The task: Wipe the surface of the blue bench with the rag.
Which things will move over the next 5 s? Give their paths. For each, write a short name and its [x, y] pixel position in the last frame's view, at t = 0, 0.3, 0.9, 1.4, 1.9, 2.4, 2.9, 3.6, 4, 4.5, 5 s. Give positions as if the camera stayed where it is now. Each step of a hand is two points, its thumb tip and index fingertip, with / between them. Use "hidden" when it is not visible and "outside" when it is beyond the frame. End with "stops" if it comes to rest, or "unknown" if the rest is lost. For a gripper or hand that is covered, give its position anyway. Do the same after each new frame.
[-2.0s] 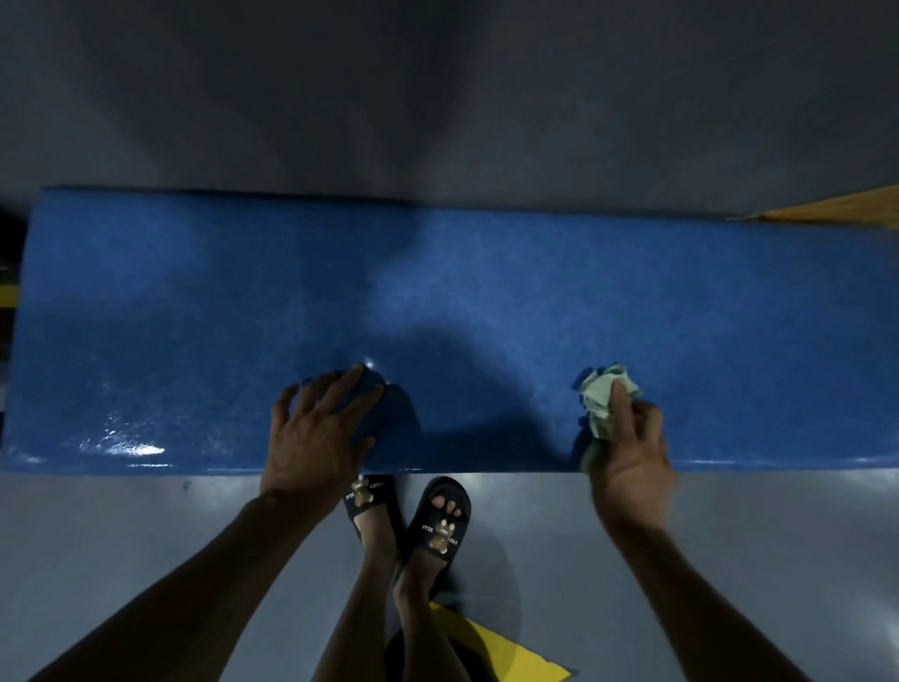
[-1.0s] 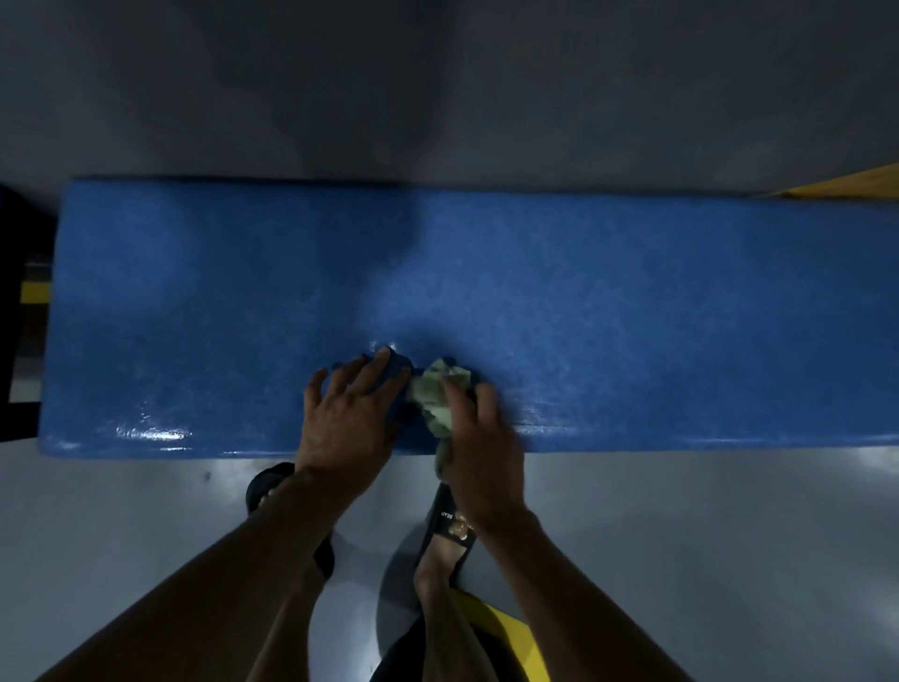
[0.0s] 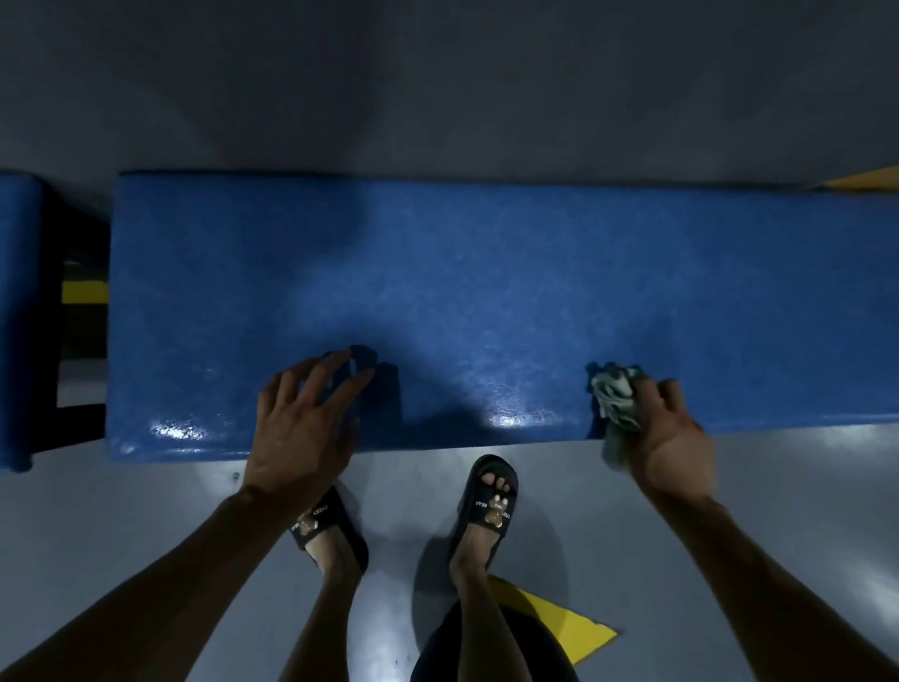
crumpled light green rag: [617, 402] [458, 434] [466, 382] [541, 379] [388, 386] [334, 350] [480, 313] [395, 276] [528, 250] [432, 248] [321, 222]
left hand: [354, 423]/[361, 374] [334, 426]/[344, 382] [320, 425]/[326, 363] [323, 426]/[319, 356] [277, 409]/[281, 333] [278, 411]/[282, 328] [286, 410]/[287, 295] [285, 410]/[289, 292] [283, 414]/[289, 294] [280, 421]/[288, 297] [280, 422]/[289, 299]
right hand: [618, 423]/[633, 386] [444, 449]/[455, 406] [456, 422]/[473, 373] [542, 406]/[557, 363] [402, 421]/[399, 364] [336, 395]/[349, 340] [457, 347]/[488, 303] [404, 301]/[413, 265] [528, 286]/[539, 233] [450, 268]/[437, 226] [356, 265]/[329, 200]

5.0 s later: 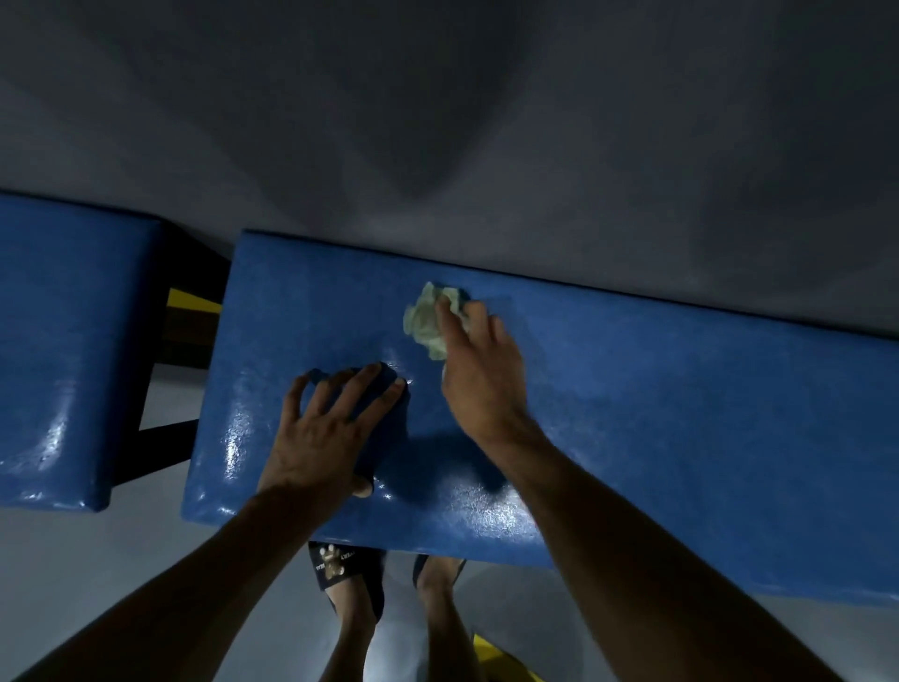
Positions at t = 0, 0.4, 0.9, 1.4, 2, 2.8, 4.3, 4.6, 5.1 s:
crumpled light green rag: [433, 318] [642, 318] [573, 305] [506, 342] [644, 351] [371, 283] [460, 323] [423, 338] [502, 370]
left hand: [359, 518]/[386, 389] [359, 517]/[384, 387] [359, 518]/[384, 387] [359, 520]/[384, 388] [361, 523]/[385, 388] [358, 502]/[375, 385] [291, 417]/[295, 345] [291, 423]/[299, 352] [288, 429]/[298, 359]
right hand: [458, 365]/[445, 299] [643, 339]/[653, 314] [583, 329]/[580, 287] [513, 390]/[525, 320] [624, 394]/[659, 344] [393, 328]/[392, 271] [465, 363]/[468, 315] [404, 370]/[438, 332] [476, 408]/[517, 365]

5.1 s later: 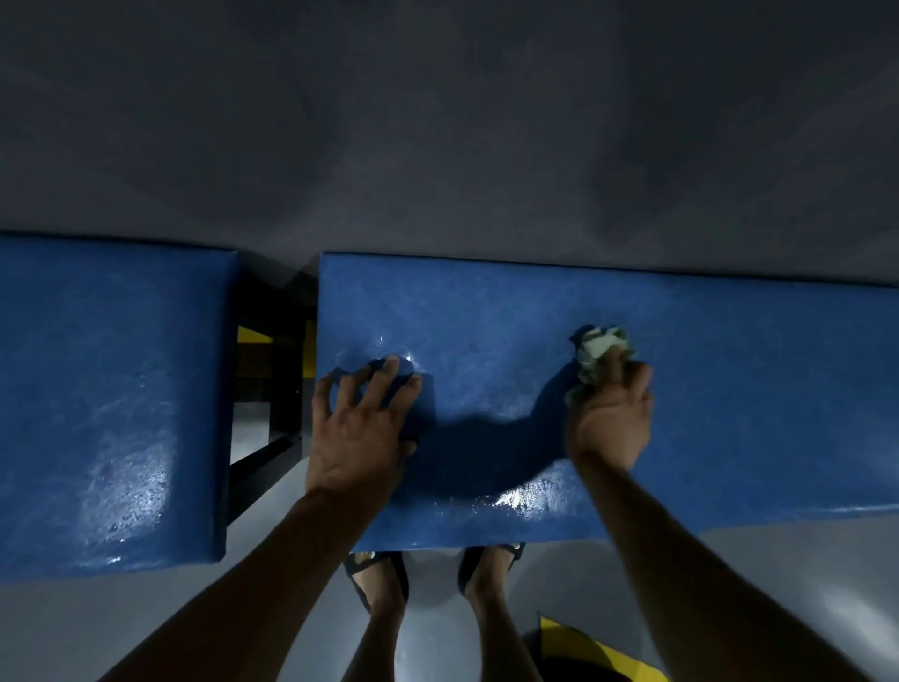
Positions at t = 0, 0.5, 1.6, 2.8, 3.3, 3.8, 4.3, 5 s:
crumpled light green rag: [598, 356] [594, 384] [547, 481] [489, 522] [361, 517] [395, 489] [482, 476] [298, 450]
left hand: [413, 442]/[413, 373] [420, 432]/[418, 364] [414, 447]/[415, 375] [334, 538]/[358, 481] [288, 527]/[325, 475] [263, 520]/[296, 453] [245, 509]/[279, 446] [218, 495]/[252, 444]
right hand: [579, 395]/[612, 350] [598, 422]/[608, 366] [566, 526]/[564, 460] [512, 555]/[497, 495] [363, 565]/[376, 495] [376, 530]/[410, 477] [460, 522]/[493, 464] [313, 454]/[310, 447]

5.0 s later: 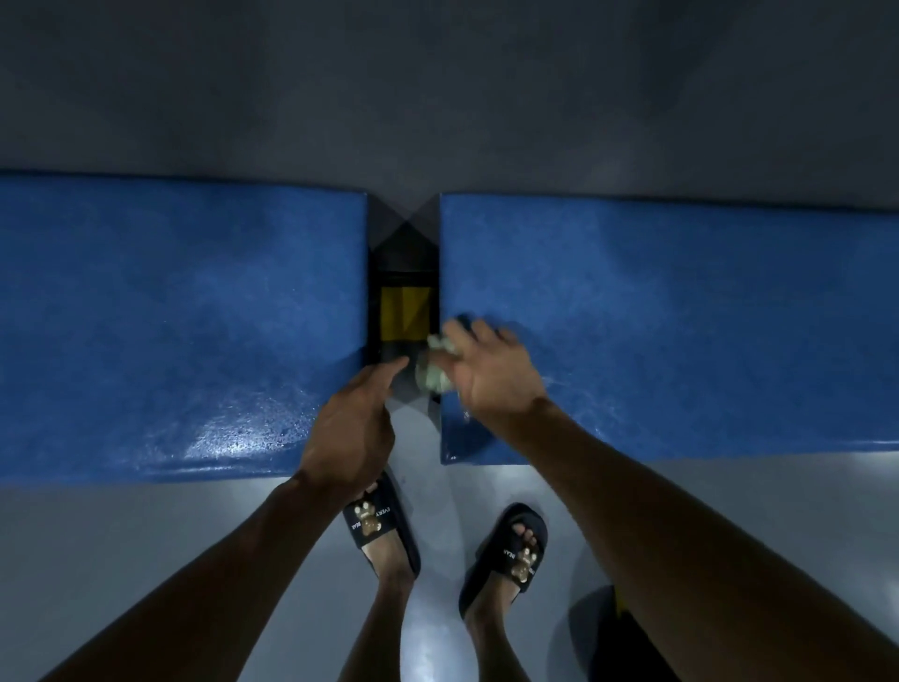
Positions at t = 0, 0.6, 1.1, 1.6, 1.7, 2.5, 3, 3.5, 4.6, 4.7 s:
crumpled light green rag: [437, 366] [447, 468] [625, 322] [514, 357] [583, 316] [444, 229] [565, 225] [441, 256] [469, 210] [432, 216]
left hand: [379, 398]/[402, 356] [383, 392]/[408, 347] [383, 375]/[415, 335] [409, 354]/[435, 314] [414, 360]/[440, 317] [399, 310]/[405, 284] [416, 324]/[431, 279] [432, 310]/[457, 286] [431, 296]/[455, 273] [434, 297]/[459, 271]
right hand: [454, 368]/[445, 365] [471, 472]/[448, 471] [625, 345]/[637, 309] [542, 384]/[523, 334] [593, 352]/[596, 300] [474, 253]/[453, 223] [579, 262]/[568, 217] [463, 287]/[437, 234] [497, 244]/[480, 205] [468, 220]/[442, 203]

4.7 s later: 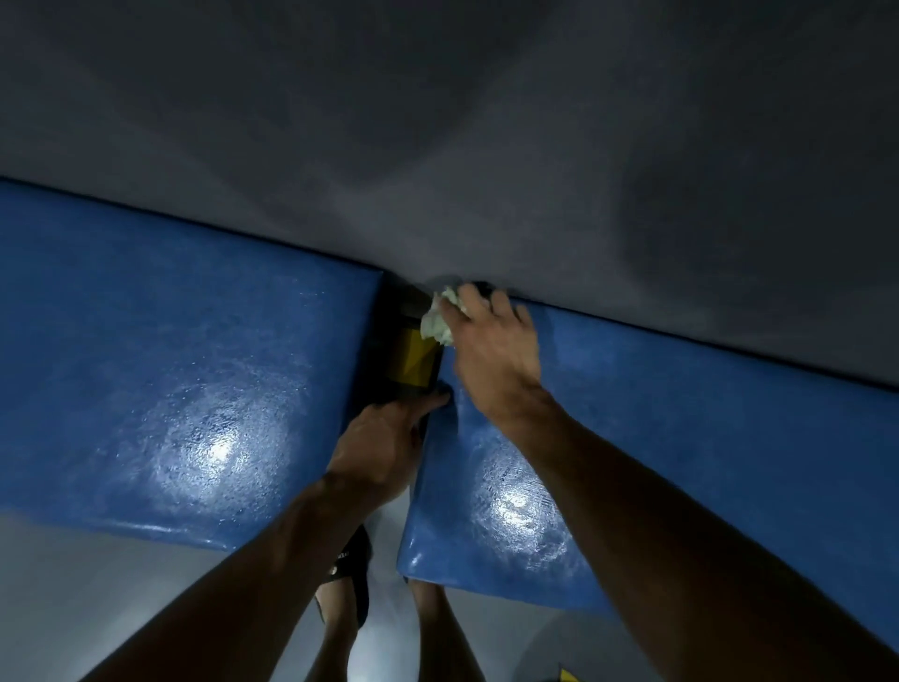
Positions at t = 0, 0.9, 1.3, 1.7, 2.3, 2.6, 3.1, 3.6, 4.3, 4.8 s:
crumpled light green rag: [440, 318] [399, 495] [408, 400] [400, 572] [355, 490] [327, 517] [292, 509] [329, 520] [201, 526] [203, 501]
left hand: [418, 419]/[453, 386] [349, 449]/[381, 433] [328, 477]/[362, 461] [311, 491]/[348, 477] [200, 510]/[236, 495] [98, 509]/[144, 469] [89, 536]/[147, 482] [99, 534]/[153, 483] [98, 528]/[151, 481] [75, 517]/[139, 465]
right hand: [474, 333]/[453, 303] [411, 513]/[402, 504] [441, 415]/[427, 403] [436, 576]/[389, 561] [376, 533]/[369, 475] [325, 533]/[358, 500] [264, 549]/[293, 508] [318, 548]/[342, 518] [183, 557]/[212, 509] [179, 544]/[202, 497]

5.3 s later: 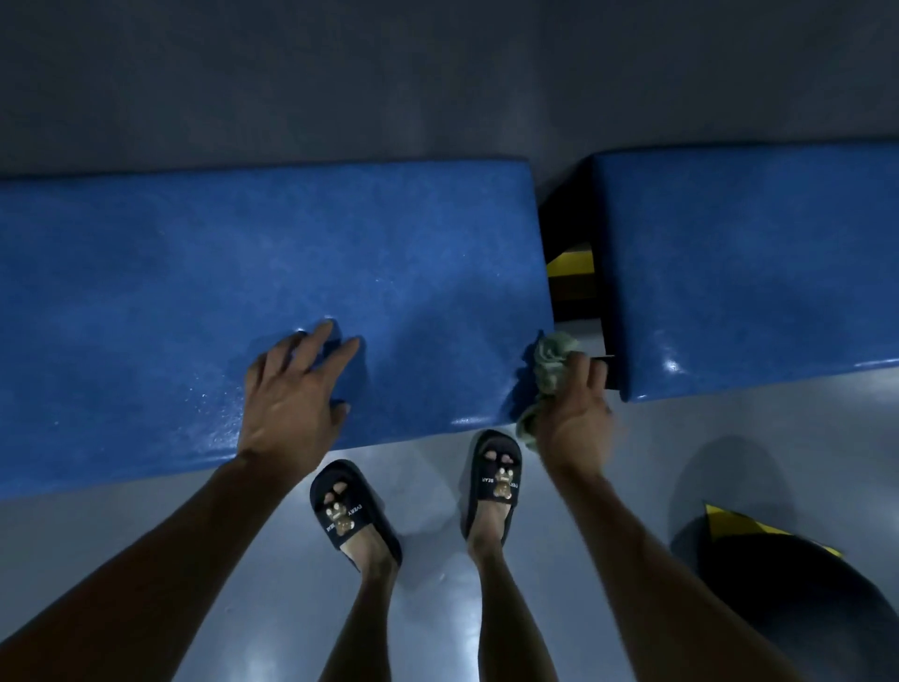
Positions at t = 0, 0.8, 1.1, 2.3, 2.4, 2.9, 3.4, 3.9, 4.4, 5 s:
crumpled light green rag: [549, 373] [494, 403] [504, 395] [498, 286] [537, 280] [520, 234] [469, 206] [425, 197] [313, 191] [334, 179]
right hand: [558, 393]/[568, 368] [492, 425]/[498, 394] [520, 412]/[518, 377] [513, 308]/[504, 274] [548, 289]/[560, 263] [531, 259]/[529, 223] [489, 231]/[462, 194] [444, 220]/[418, 190] [338, 229]/[310, 177] [327, 221]/[327, 170]

